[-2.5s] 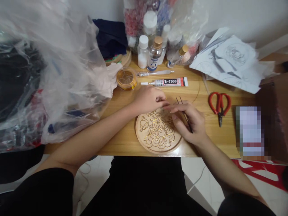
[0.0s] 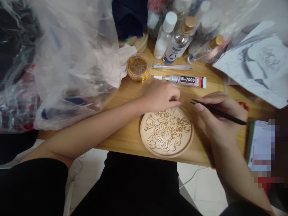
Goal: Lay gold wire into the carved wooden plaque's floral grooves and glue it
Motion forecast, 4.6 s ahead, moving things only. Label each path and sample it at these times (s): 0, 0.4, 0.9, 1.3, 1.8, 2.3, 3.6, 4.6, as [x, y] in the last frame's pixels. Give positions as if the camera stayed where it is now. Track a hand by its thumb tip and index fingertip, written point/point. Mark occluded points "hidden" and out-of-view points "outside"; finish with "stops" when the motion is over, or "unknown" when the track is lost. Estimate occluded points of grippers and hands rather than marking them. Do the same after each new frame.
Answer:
black tweezers: [219, 112] [194, 121] [191, 120] [190, 120] [190, 117] [192, 116] [227, 138] [195, 122]
right hand: [194, 107]/[198, 103] [175, 122]/[174, 119] [174, 121]/[171, 118] [173, 122]/[171, 119] [173, 120]/[171, 118] [174, 120]/[173, 119] [190, 134]/[188, 119] [179, 126]/[176, 116]

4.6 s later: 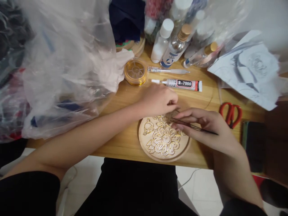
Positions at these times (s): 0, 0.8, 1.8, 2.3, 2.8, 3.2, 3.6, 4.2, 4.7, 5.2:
black tweezers: [194, 127] [193, 121] [189, 122] stops
right hand: [178, 131]/[174, 120] [175, 123]/[173, 119] stops

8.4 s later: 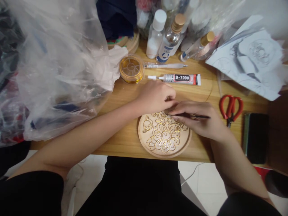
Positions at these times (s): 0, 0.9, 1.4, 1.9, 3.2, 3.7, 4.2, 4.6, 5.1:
black tweezers: [189, 116] [191, 115] [192, 114] [189, 113] [189, 113] [188, 111] [185, 117] [181, 113] [183, 111]
left hand: [175, 102]/[168, 103] [175, 101]/[168, 103] [175, 102]/[168, 103] [174, 101]/[168, 103] [174, 101]/[167, 103] [173, 102]/[167, 103] [169, 101]/[168, 103] stops

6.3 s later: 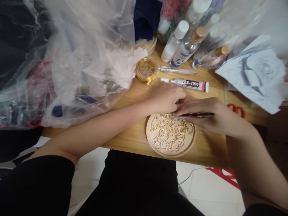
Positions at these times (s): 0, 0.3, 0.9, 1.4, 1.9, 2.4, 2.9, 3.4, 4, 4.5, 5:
black tweezers: [194, 115] [195, 115] [196, 116] [193, 112] [196, 115] [198, 114] [198, 115] [199, 114] [202, 117] [198, 116] [196, 112]
right hand: [182, 119]/[176, 119] [182, 119]/[176, 119] [184, 118]/[176, 117] [182, 114]/[175, 121] [185, 117]/[175, 120] [186, 119]/[178, 119] [184, 119]/[178, 119] [185, 120]/[180, 119] [187, 123]/[181, 122] [186, 120]/[178, 119] [184, 118]/[177, 118]

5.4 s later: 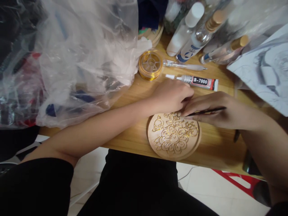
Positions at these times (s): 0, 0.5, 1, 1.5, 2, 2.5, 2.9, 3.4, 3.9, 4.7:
black tweezers: [205, 112] [206, 111] [206, 113] [205, 116] [207, 115] stops

